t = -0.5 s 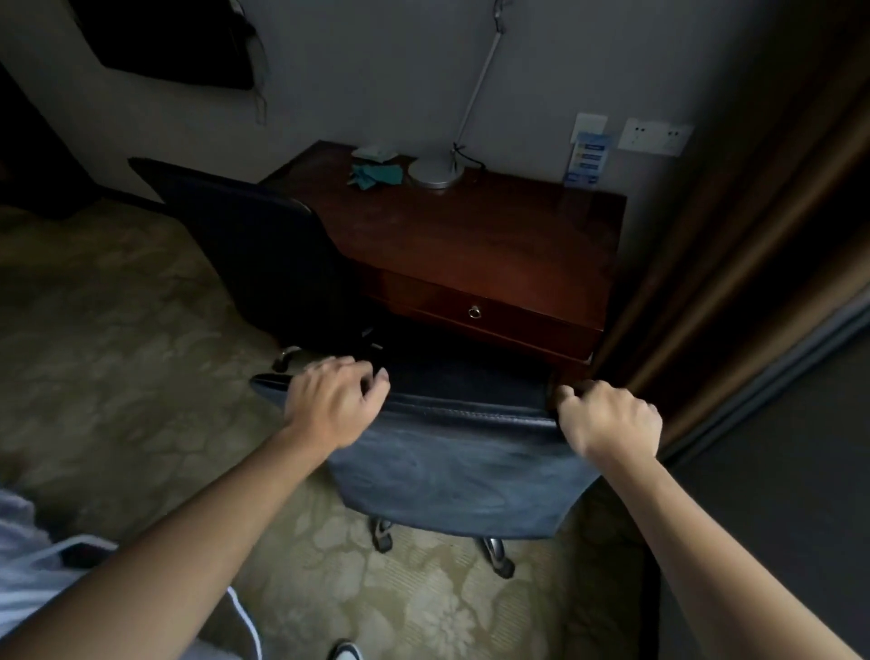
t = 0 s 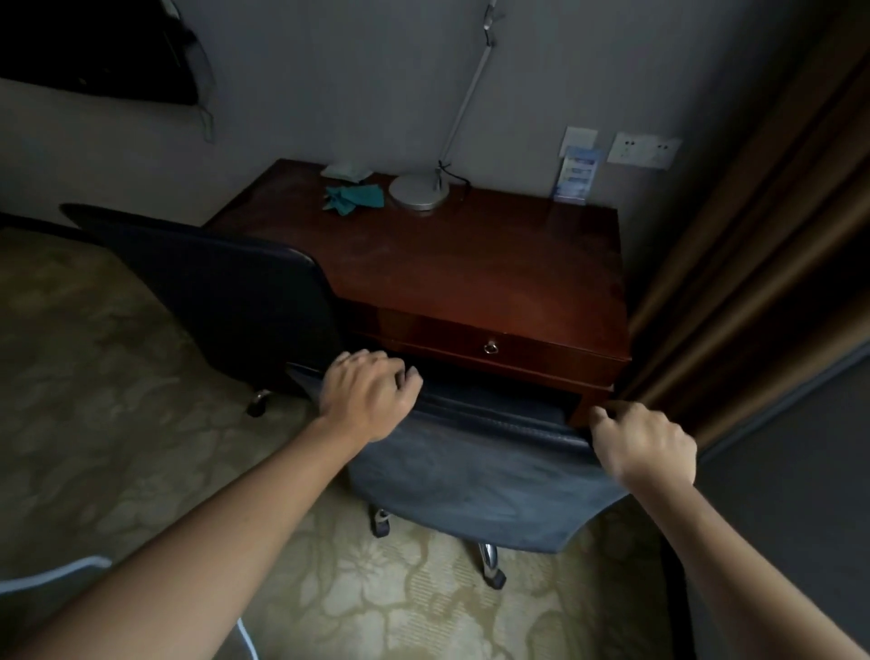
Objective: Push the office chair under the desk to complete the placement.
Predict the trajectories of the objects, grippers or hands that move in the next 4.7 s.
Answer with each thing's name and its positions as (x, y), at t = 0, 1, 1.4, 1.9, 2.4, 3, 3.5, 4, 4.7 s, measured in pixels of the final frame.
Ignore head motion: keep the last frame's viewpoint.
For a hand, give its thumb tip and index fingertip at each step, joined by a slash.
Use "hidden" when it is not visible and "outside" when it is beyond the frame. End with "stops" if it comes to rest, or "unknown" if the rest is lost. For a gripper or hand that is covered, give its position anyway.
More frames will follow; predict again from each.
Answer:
gray-blue leather office chair: (476, 476) (472, 450) (468, 438) (465, 402) (466, 390) (466, 354) (462, 325) (456, 352) (454, 422)
left hand: (409, 367)/(390, 393) (440, 356)/(418, 384) (410, 343)/(401, 363) (421, 304)/(409, 320) (425, 288)/(413, 306) (415, 245)/(405, 265) (414, 210)/(405, 229) (414, 244)/(403, 264) (412, 327)/(401, 348)
right hand: (599, 401)/(603, 419) (632, 374)/(630, 400) (566, 369)/(567, 400) (567, 328)/(569, 357) (570, 304)/(571, 335) (555, 258)/(560, 286) (549, 213)/(554, 242) (555, 253)/(560, 275) (563, 352)/(563, 380)

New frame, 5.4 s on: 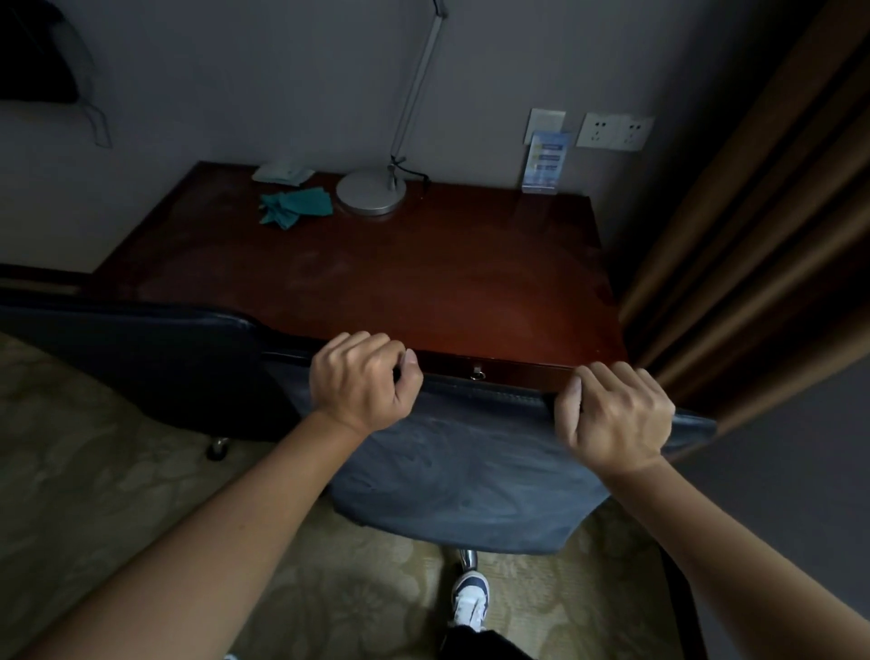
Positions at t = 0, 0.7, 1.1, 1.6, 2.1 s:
gray-blue leather office chair: (469, 471) (507, 374) (511, 383) (531, 390) (536, 405)
left hand: (402, 347)/(388, 372) (449, 291)/(438, 309) (447, 294)/(436, 315) (440, 311)/(432, 329) (449, 309)/(436, 333)
right hand: (582, 367)/(586, 399) (604, 293)/(605, 322) (603, 299)/(605, 326) (595, 314)/(601, 340) (588, 333)/(599, 354)

